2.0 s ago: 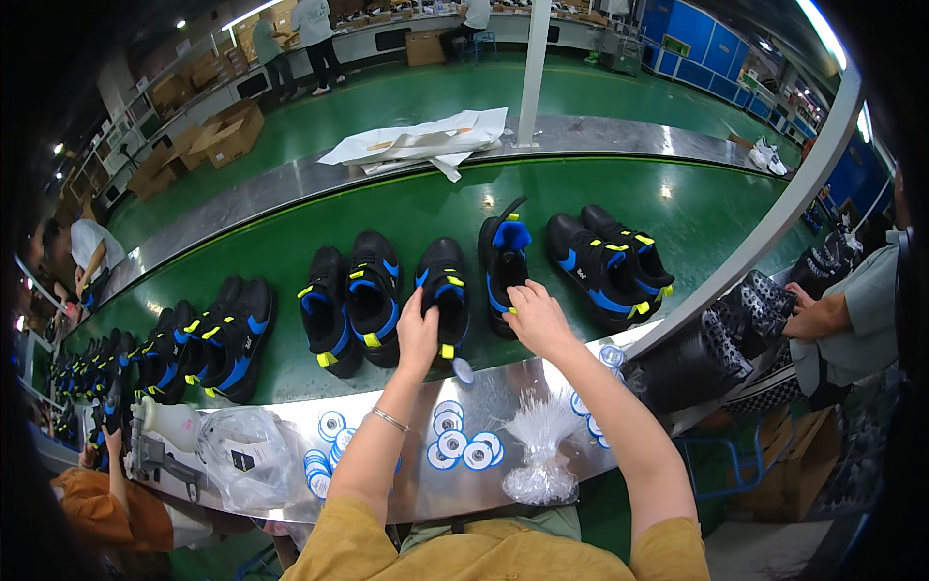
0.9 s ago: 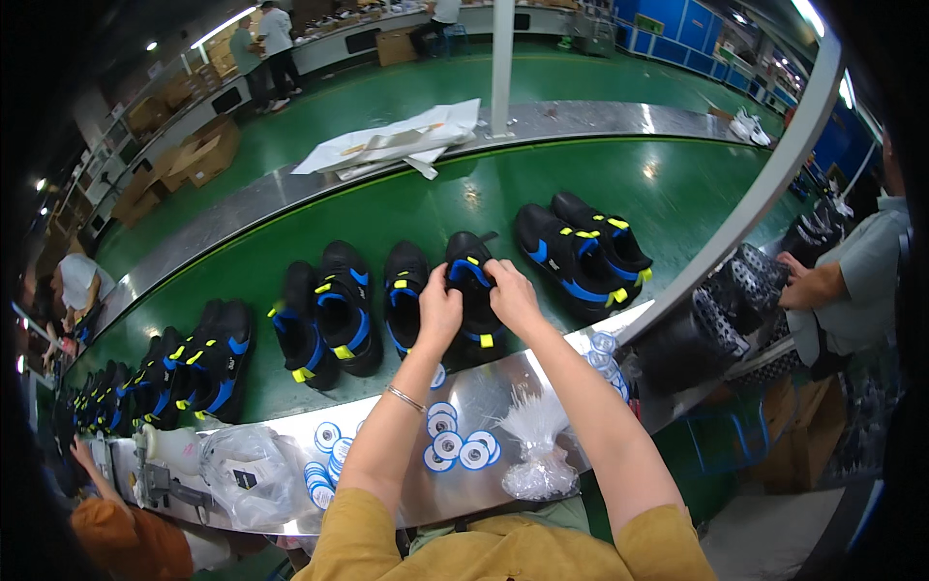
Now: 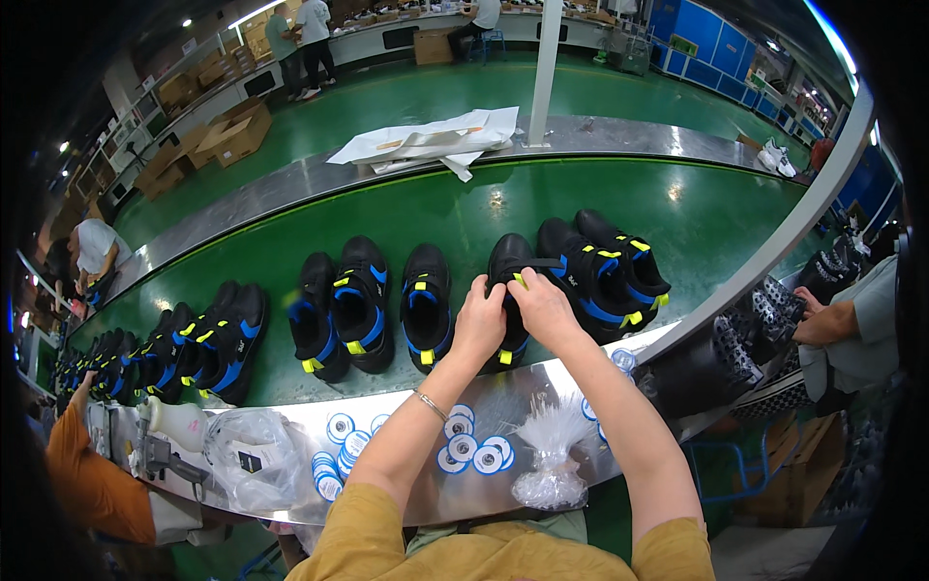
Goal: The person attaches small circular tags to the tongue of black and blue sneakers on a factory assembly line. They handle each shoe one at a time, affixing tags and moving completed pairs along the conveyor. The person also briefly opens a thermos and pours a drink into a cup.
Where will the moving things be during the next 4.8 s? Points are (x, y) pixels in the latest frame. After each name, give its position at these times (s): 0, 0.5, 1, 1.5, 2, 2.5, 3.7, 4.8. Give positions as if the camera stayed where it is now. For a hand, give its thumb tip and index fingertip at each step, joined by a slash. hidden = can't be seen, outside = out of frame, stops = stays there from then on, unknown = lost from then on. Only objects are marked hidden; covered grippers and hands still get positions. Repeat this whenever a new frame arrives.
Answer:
black and blue sneaker with strap: (508, 288) (504, 290) (494, 290) (489, 288) (489, 296) (472, 297) (448, 298) (415, 327)
left hand: (494, 310)/(499, 284) (494, 310)/(490, 305) (488, 316)/(481, 312) (490, 304)/(492, 293) (472, 324)/(478, 306) (437, 337)/(444, 322) (439, 311)/(442, 295) (568, 473)/(577, 447)
right hand: (523, 302)/(515, 292) (522, 301)/(510, 289) (494, 309)/(489, 291) (507, 312)/(502, 284) (524, 272)/(515, 278) (500, 308)/(499, 304) (523, 344)/(528, 344) (549, 390)/(556, 392)

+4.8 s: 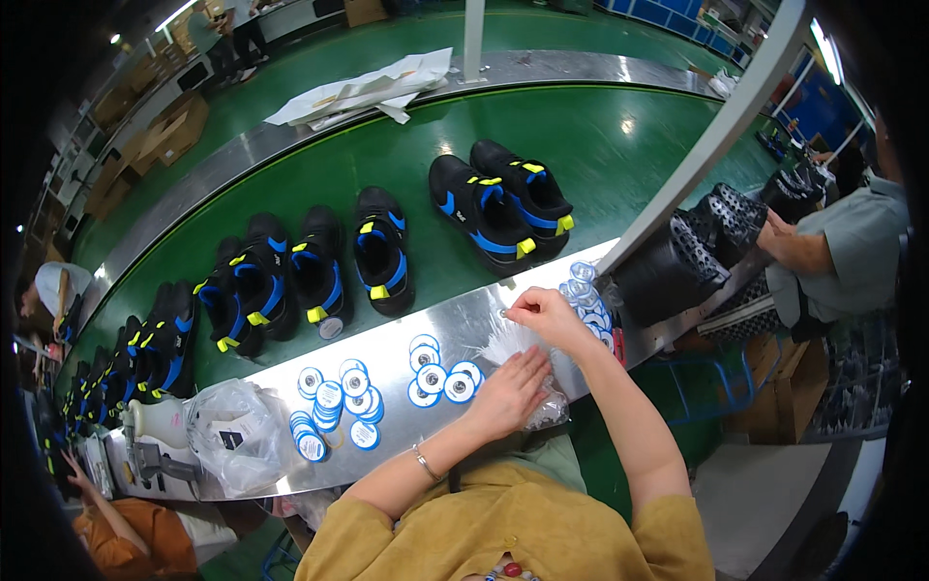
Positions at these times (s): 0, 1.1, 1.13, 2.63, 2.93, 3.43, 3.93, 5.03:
round blue and white tag: hidden hidden hidden (465, 336) (464, 332) (462, 336) (466, 337) (479, 285)
clear plastic loop fastener: (504, 311) (502, 314) (503, 314) (476, 322) (478, 322) (471, 322) (466, 317) (458, 298)
left hand: (543, 394)/(547, 364) (467, 388)/(453, 371) (468, 388)/(454, 372) (467, 323)/(471, 321) (466, 324)/(471, 322) (464, 325)/(468, 322) (454, 324)/(466, 324) (441, 306)/(441, 305)
right hand: (510, 310)/(517, 312) (511, 315)/(505, 317) (512, 317)/(506, 318) (478, 325)/(484, 326) (483, 323)/(486, 326) (476, 326)/(481, 329) (473, 328)/(475, 326) (481, 302)/(480, 299)

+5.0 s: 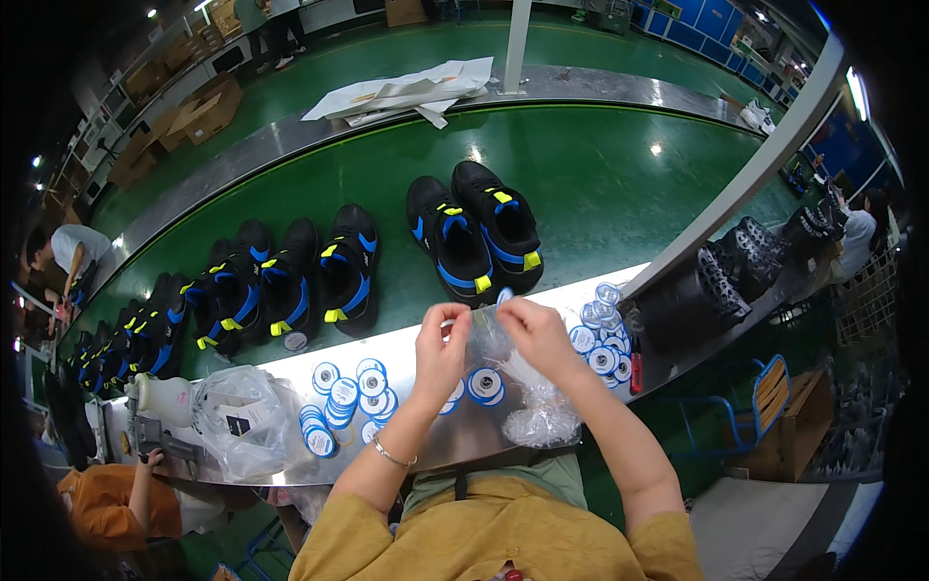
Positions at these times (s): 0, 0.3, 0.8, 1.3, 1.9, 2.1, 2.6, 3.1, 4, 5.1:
round blue and white tag: (505, 298) (514, 269) hidden hidden hidden hidden hidden hidden (459, 306) (459, 306)
clear plastic loop fastener: (483, 309) (495, 284) (477, 286) (477, 268) (460, 279) (457, 280) (451, 281) (443, 284) hidden hidden
clear plastic loop fastener: hidden hidden hidden hidden hidden hidden hidden hidden (564, 331) (580, 289)
left hand: (465, 316)/(466, 315) (474, 290)/(474, 287) (469, 286)/(472, 290) (476, 272)/(477, 273) (447, 279)/(451, 269) (449, 288)/(452, 268) (453, 298)/(448, 264) (444, 302)/(441, 264) (418, 297)/(389, 280) (546, 414)/(554, 386)
right hand: (505, 315)/(505, 312) (518, 290)/(514, 287) (488, 287)/(486, 281) (487, 271)/(485, 265) (465, 277)/(463, 273) (463, 280)/(462, 275) (452, 291)/(453, 274) (448, 295)/(450, 280) (567, 333)/(573, 332) (583, 283)/(577, 290)

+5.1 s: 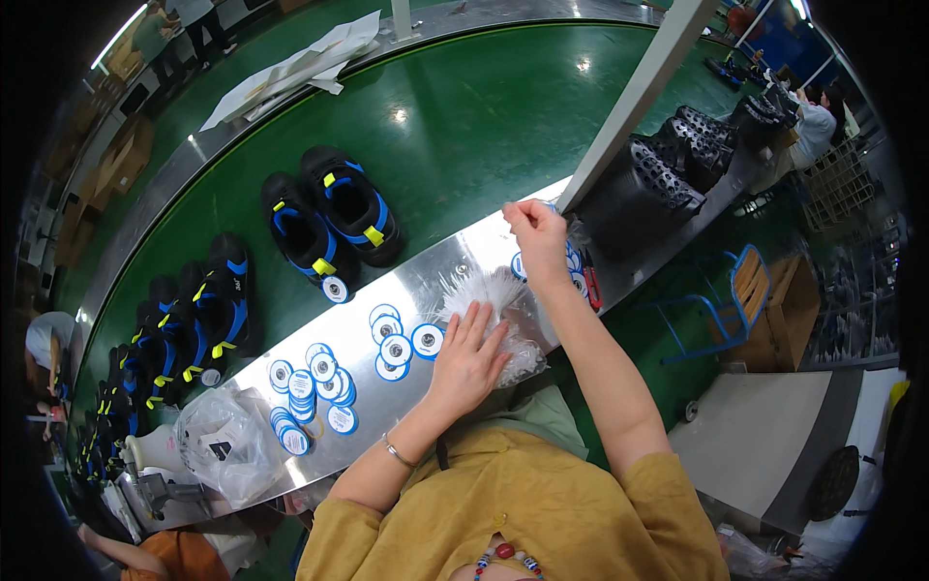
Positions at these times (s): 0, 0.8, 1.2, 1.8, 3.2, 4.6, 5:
clear plastic loop fastener: (505, 215) (536, 233) (498, 268) (436, 318) (423, 351) (579, 254) (565, 252)
left hand: (504, 355)/(504, 324) (429, 341)/(426, 327) (443, 344)/(427, 323) (414, 329)/(411, 329) (353, 316)/(359, 331) (413, 350)/(410, 343) (417, 356)/(417, 350)
right hand: (506, 208)/(503, 217) (545, 235)/(539, 235) (508, 272)/(501, 271) (441, 321)/(444, 321) (425, 351)/(428, 350) (582, 254)/(583, 256) (570, 254)/(569, 252)

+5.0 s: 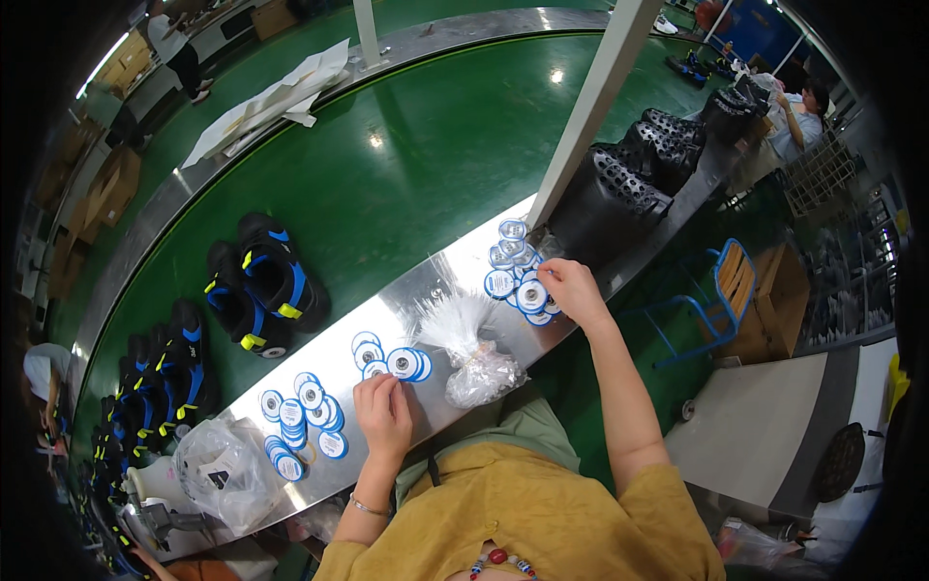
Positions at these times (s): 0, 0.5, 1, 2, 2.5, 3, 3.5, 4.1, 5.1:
clear plastic loop fastener: (537, 272) (531, 299) (509, 344) (520, 332) (510, 335) (510, 334) (511, 332) (516, 335) (518, 338)
left hand: (396, 386)/(395, 380) (436, 398)/(434, 401) (456, 402)/(445, 416) (535, 435)/(514, 438) (528, 443)/(534, 436) (529, 438)/(530, 429) (526, 444)/(526, 433) stops
right hand: (543, 274)/(542, 271) (536, 301)/(536, 304) (513, 348)/(510, 361) (524, 334)/(517, 354) (512, 338)/(512, 347) (510, 337)/(511, 346) (513, 335)/(511, 345) (517, 338)/(516, 348) (520, 339)/(518, 349)

